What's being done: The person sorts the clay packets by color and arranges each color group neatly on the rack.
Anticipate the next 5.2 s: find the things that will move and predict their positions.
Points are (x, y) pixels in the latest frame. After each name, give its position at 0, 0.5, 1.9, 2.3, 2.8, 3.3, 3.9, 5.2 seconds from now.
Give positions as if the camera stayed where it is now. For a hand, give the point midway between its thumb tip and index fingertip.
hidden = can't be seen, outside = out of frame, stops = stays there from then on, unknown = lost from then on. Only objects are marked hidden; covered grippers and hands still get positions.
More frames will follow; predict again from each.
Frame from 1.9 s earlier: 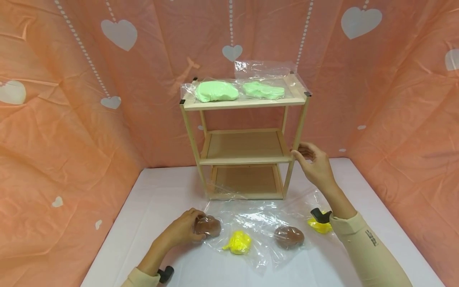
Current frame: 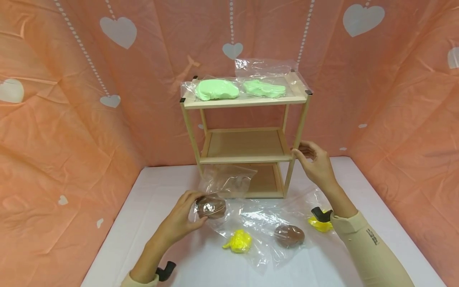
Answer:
brown clay packet: (212, 207) (216, 209) (221, 206) (222, 187) (221, 169) (221, 159) (222, 155) (222, 147)
left hand: (204, 207) (208, 211) (212, 207) (212, 189) (214, 169) (213, 160) (215, 161) (218, 153)

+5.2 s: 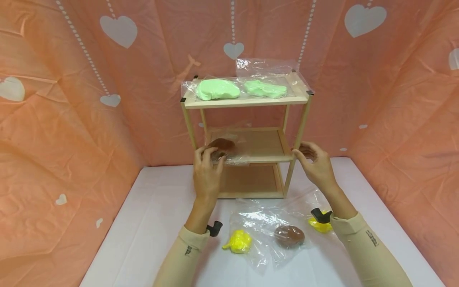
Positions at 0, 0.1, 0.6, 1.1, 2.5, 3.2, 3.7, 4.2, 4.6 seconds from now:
left hand: (218, 153) (218, 152) (217, 151) (217, 151) (213, 166) (191, 147) stops
right hand: (291, 149) (291, 149) (292, 149) (291, 149) (291, 148) (291, 149) (292, 149) (293, 155) (295, 173)

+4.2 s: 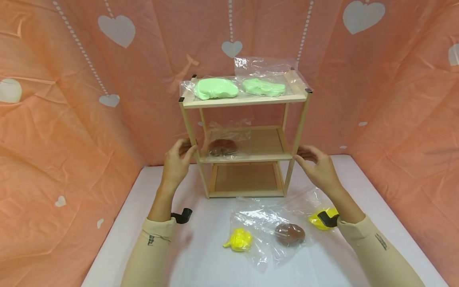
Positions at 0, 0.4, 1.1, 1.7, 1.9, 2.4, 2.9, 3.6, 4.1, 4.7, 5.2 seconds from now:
brown clay packet: (290, 234) (290, 234) (290, 234) (290, 234) (289, 233) (289, 233) (291, 231) (291, 209) (290, 194) (283, 174) (278, 160)
right hand: (292, 154) (295, 171) (295, 213) (292, 233) (292, 235) (292, 237) (294, 233) (296, 211) (294, 198) (288, 180) (282, 166)

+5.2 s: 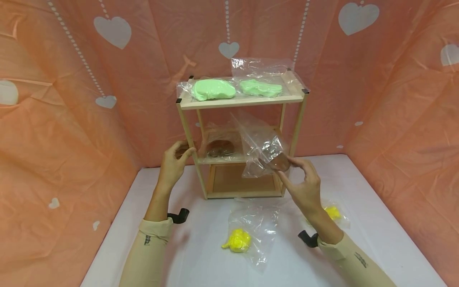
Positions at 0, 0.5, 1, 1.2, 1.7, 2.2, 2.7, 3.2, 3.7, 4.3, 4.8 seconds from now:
brown clay packet: (275, 160) (269, 149) (262, 143) (261, 142) (260, 141) (259, 144) stops
right hand: (280, 166) (273, 154) (267, 150) (265, 149) (263, 146) (263, 146) (265, 151) (271, 169) (286, 184) (311, 193) (322, 202)

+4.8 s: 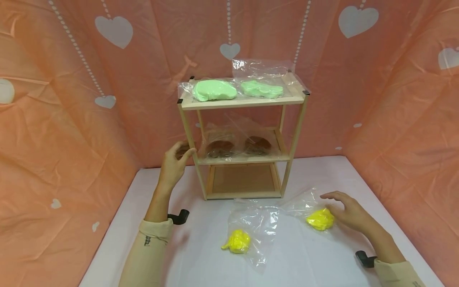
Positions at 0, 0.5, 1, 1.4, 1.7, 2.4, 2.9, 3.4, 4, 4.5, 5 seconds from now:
yellow clay packet: (321, 219) (321, 219) (322, 219) (322, 219) (321, 219) (319, 221) (314, 225) (305, 220) (283, 218) (268, 213) (261, 202)
right hand: (322, 203) (327, 211) (325, 215) (325, 216) (325, 217) (325, 218) (320, 222) (310, 217) (290, 216) (276, 211) (269, 203)

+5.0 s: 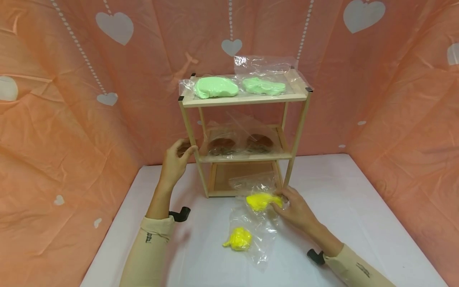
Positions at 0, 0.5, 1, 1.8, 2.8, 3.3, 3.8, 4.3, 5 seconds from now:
yellow clay packet: (262, 201) (260, 199) (260, 198) (256, 199) (254, 186) (254, 183) stops
right hand: (270, 201) (267, 198) (267, 197) (268, 200) (263, 188) (263, 183) (264, 181) stops

